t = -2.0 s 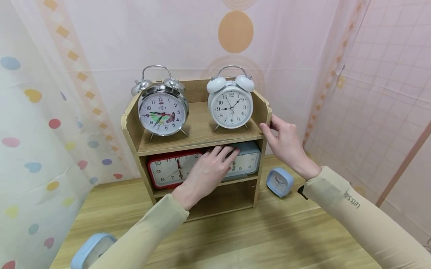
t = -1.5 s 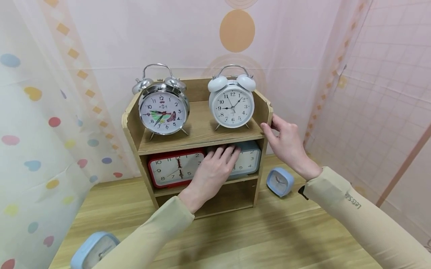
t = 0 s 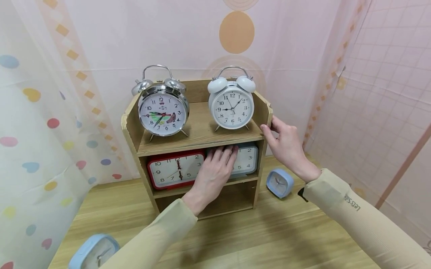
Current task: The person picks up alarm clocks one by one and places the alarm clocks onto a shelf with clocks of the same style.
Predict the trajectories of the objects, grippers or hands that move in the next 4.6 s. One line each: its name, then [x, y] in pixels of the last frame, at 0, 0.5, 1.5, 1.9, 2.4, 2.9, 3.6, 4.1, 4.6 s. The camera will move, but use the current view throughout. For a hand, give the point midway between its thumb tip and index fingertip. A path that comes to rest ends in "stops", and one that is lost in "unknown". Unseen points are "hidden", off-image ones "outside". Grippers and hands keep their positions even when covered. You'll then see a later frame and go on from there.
left hand: [221, 155] [220, 154] [226, 162] [222, 174] [210, 183] [192, 188] [156, 200] [140, 208] [124, 214]

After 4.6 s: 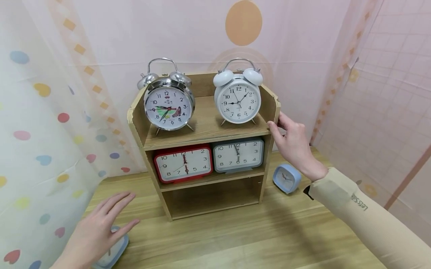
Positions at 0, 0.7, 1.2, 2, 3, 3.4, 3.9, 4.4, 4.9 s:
small light blue square alarm clock: [108, 248] [108, 248] [108, 248] [109, 246] [110, 246] [112, 246] [123, 242] [137, 239] [152, 236]
left hand: [132, 207] [112, 221] [109, 225] [107, 229] [107, 232] [109, 232] [119, 229] [134, 228] [149, 226]

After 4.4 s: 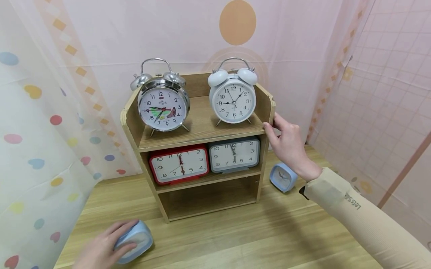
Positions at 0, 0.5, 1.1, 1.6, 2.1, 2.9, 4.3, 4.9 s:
small light blue square alarm clock: [133, 242] [148, 239] [163, 232] [174, 225] [181, 217] [187, 210] [189, 204] [189, 205]
left hand: [131, 230] [146, 228] [161, 222] [171, 215] [178, 209] [184, 203] [186, 197] [186, 197]

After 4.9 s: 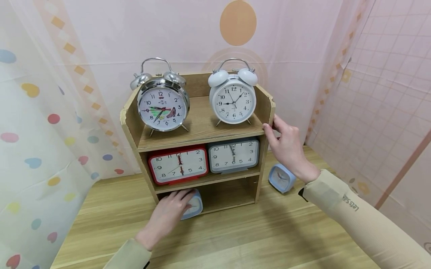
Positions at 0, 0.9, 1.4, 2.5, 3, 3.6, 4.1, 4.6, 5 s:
left hand: [185, 197] [183, 194] [184, 195] [181, 206] [178, 207] [172, 203] [162, 197] [139, 181] [125, 165]
right hand: [253, 120] [253, 120] [253, 121] [253, 121] [253, 120] [260, 116] [266, 124] [269, 135] [271, 143]

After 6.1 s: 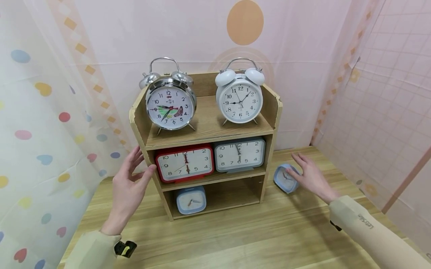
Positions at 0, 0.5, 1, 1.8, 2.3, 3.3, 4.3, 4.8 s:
small light blue square alarm clock: [287, 179] [287, 179] [286, 179] [286, 178] [286, 181] [287, 181] [287, 186] [284, 192]
right hand: [279, 161] [277, 166] [277, 170] [277, 169] [276, 171] [277, 172] [275, 180] [272, 186]

